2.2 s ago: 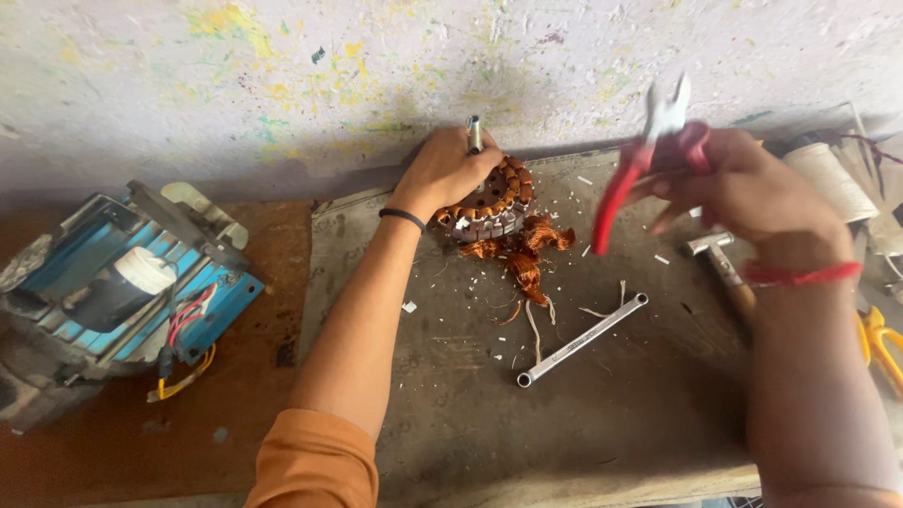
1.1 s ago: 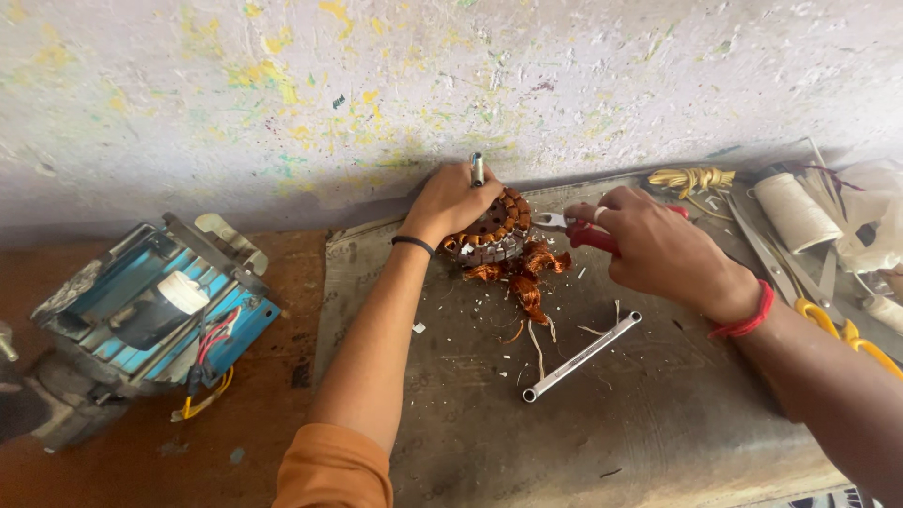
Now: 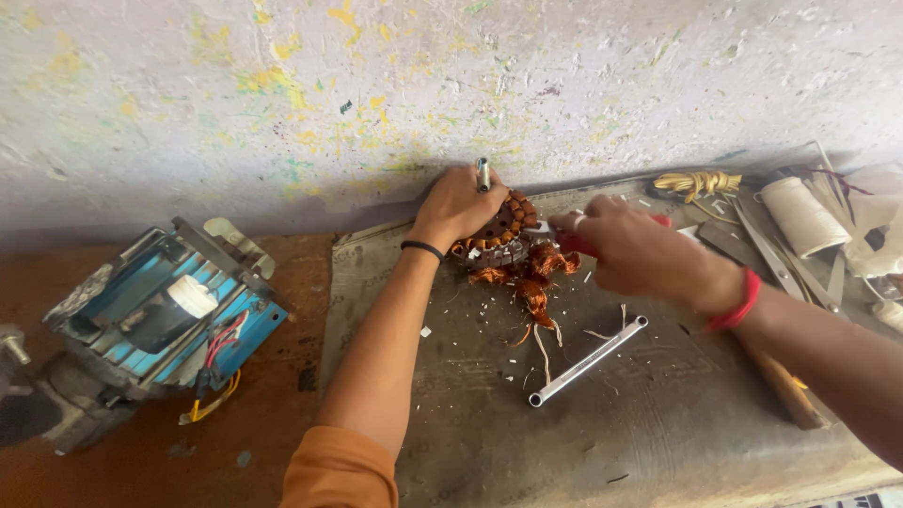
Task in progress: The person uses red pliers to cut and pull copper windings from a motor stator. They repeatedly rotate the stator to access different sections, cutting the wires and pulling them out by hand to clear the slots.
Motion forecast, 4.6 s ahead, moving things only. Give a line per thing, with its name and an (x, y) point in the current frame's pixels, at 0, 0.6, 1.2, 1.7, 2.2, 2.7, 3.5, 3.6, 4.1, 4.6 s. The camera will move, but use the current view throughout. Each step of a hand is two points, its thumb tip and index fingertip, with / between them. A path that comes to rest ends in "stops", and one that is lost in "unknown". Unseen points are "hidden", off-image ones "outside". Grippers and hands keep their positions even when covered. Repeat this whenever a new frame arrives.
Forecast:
red-handled pliers: (576, 237) (597, 220) (574, 211) (576, 190) (589, 224) (613, 288) (602, 255) (595, 241) (585, 243) (579, 243)
tangled copper wire bundle: (539, 279) (539, 279) (539, 279) (539, 279) (539, 279) (538, 291) (520, 318) stops
left hand: (498, 185)/(487, 208) (501, 191)/(500, 194) (500, 196)/(501, 200) (502, 195)/(502, 194) (499, 201)/(500, 199) (515, 208)/(483, 219) (500, 192)/(475, 208) (500, 191)/(474, 210) (500, 191)/(476, 213) (502, 191)/(479, 216)
right hand: (600, 257)/(551, 226) (616, 248)/(566, 208) (593, 223)/(564, 220) (584, 214)/(533, 199) (615, 240)/(574, 240) (637, 303)/(597, 296) (612, 276)/(587, 272) (611, 259)/(578, 244) (604, 264)/(575, 241) (599, 264)/(575, 247)

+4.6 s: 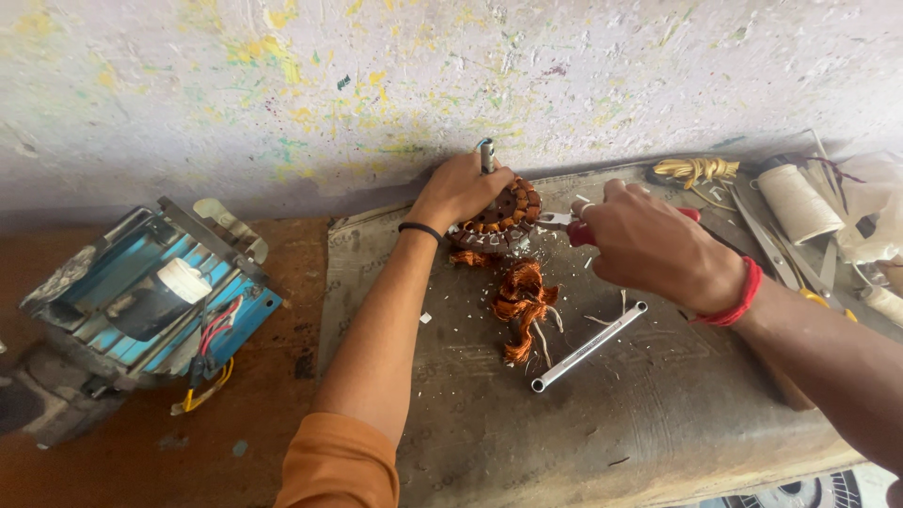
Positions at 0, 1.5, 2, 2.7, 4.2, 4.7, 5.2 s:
red-handled pliers: (584, 227) (567, 232) (583, 227) (593, 183) (572, 204) (588, 207) (609, 255)
right hand: (605, 249)/(579, 231) (583, 246)/(567, 237) (596, 238)/(563, 220) (589, 209)/(562, 179) (593, 214)/(559, 204) (597, 211)/(571, 222) (604, 274)/(576, 276)

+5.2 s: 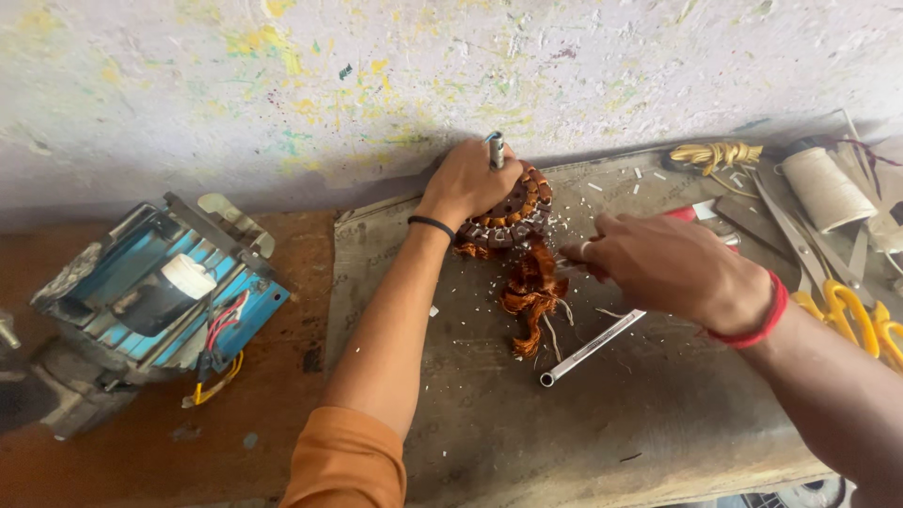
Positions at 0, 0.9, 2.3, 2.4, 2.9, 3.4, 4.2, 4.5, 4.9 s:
red-handled pliers: (621, 247) (697, 265) stops
motor stator with shaft: (506, 207) (492, 185) (515, 200) stops
left hand: (510, 167)/(494, 188) (480, 138)/(496, 145) (506, 179)/(499, 130) (500, 144)/(490, 127) (509, 49)/(506, 54) (480, 149)/(478, 147) (525, 225)/(513, 178) (494, 199)/(490, 195) (492, 188)/(491, 203)
right hand: (615, 266)/(586, 268) (516, 281)/(512, 225) (573, 247)/(571, 231) (573, 243)/(565, 219) (565, 253)/(548, 230) (582, 230)/(565, 209) (576, 218)/(578, 208) (595, 222)/(590, 218) (574, 232)/(565, 219)

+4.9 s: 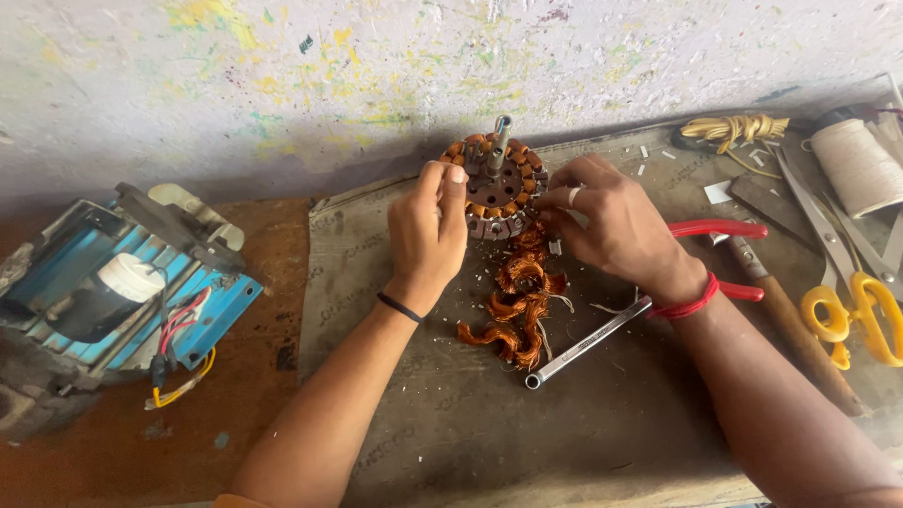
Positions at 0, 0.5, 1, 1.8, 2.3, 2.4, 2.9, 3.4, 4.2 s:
left hand: (458, 170)/(461, 185) (465, 172)/(467, 183) (469, 186)/(471, 185) (472, 192)/(467, 186) (473, 195)/(467, 186) (472, 195)/(466, 186) (475, 197)/(469, 187) (507, 229)/(493, 188) (525, 234)/(443, 127)
right hand: (550, 217)/(539, 203) (551, 211)/(535, 198) (549, 196)/(541, 196) (550, 204)/(542, 193) (546, 194)/(546, 188) (553, 192)/(550, 188) (548, 219)/(541, 205) (551, 225)/(532, 212) (546, 206)/(540, 180)

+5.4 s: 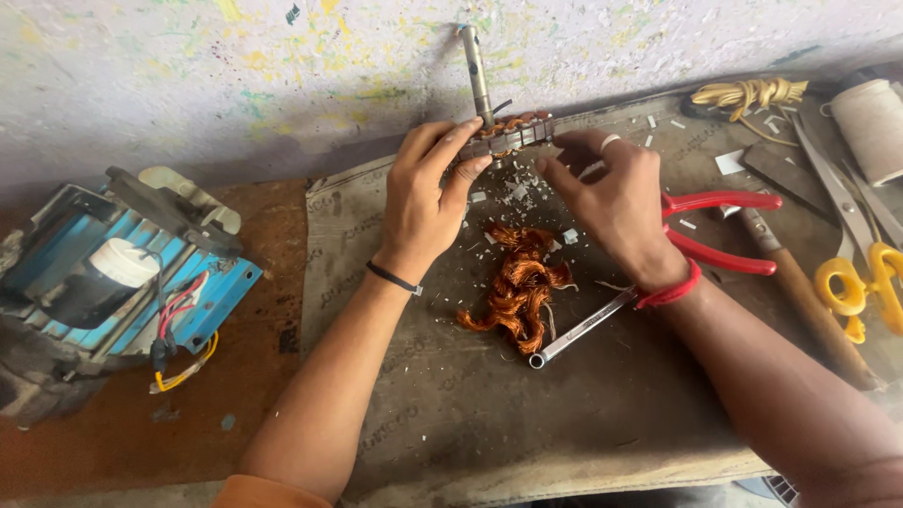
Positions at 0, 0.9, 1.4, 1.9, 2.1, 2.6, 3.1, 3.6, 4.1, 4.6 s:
motor stator with shaft: (499, 138) (501, 139) (500, 145) (508, 155) (509, 158) (477, 158) (491, 154) (493, 160) stops
left hand: (489, 158)/(477, 120) (490, 159)/(480, 120) (500, 171)/(494, 133) (515, 193)/(503, 134) (517, 195)/(510, 144) (437, 143)/(443, 130) (473, 153)/(486, 123) (484, 158)/(496, 125) (492, 163)/(507, 128) (494, 166)/(506, 129)
right hand: (544, 167)/(553, 148) (543, 173)/(548, 174) (539, 189)/(548, 141) (536, 202)/(541, 161) (541, 203)/(547, 161) (526, 174)/(542, 153) (514, 158)/(525, 139) (519, 149)/(530, 137) (527, 150)/(536, 147) (526, 150)/(536, 144)

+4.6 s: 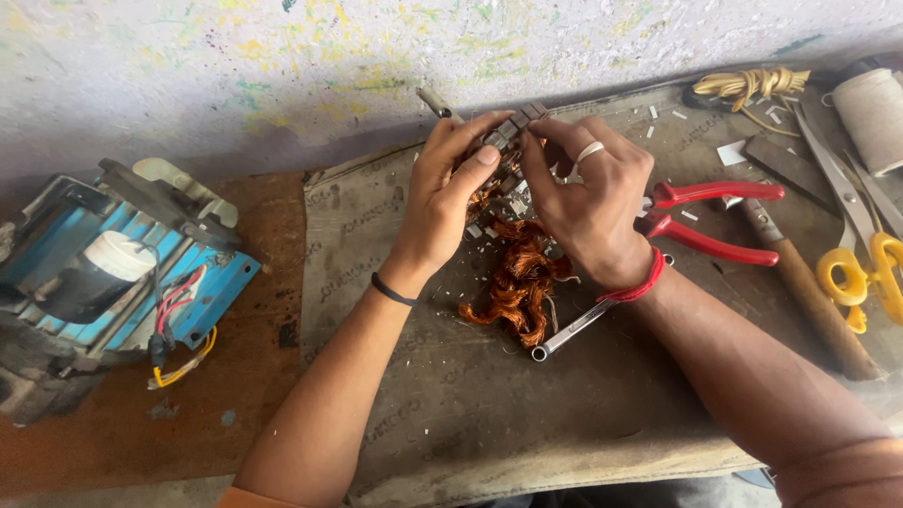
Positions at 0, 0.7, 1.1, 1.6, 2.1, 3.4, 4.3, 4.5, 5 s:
motor stator with shaft: (495, 150) (494, 152) (496, 150) (502, 153) (503, 155) (492, 149) (471, 138) (482, 146) (508, 177)
left hand: (493, 152)/(505, 115) (476, 150)/(480, 124) (477, 149)/(486, 124) (507, 163)/(510, 139) (499, 163)/(504, 123) (474, 148)/(485, 124) (415, 123)/(430, 108) (446, 138)/(460, 122) (442, 135)/(441, 106)
right hand: (526, 135)/(536, 129) (551, 163)/(554, 162) (511, 157)/(523, 137) (532, 144)/(539, 140) (562, 161)/(565, 169) (571, 138)/(571, 132) (555, 154)/(557, 137) (542, 155)/(564, 100) (527, 184)/(533, 150)

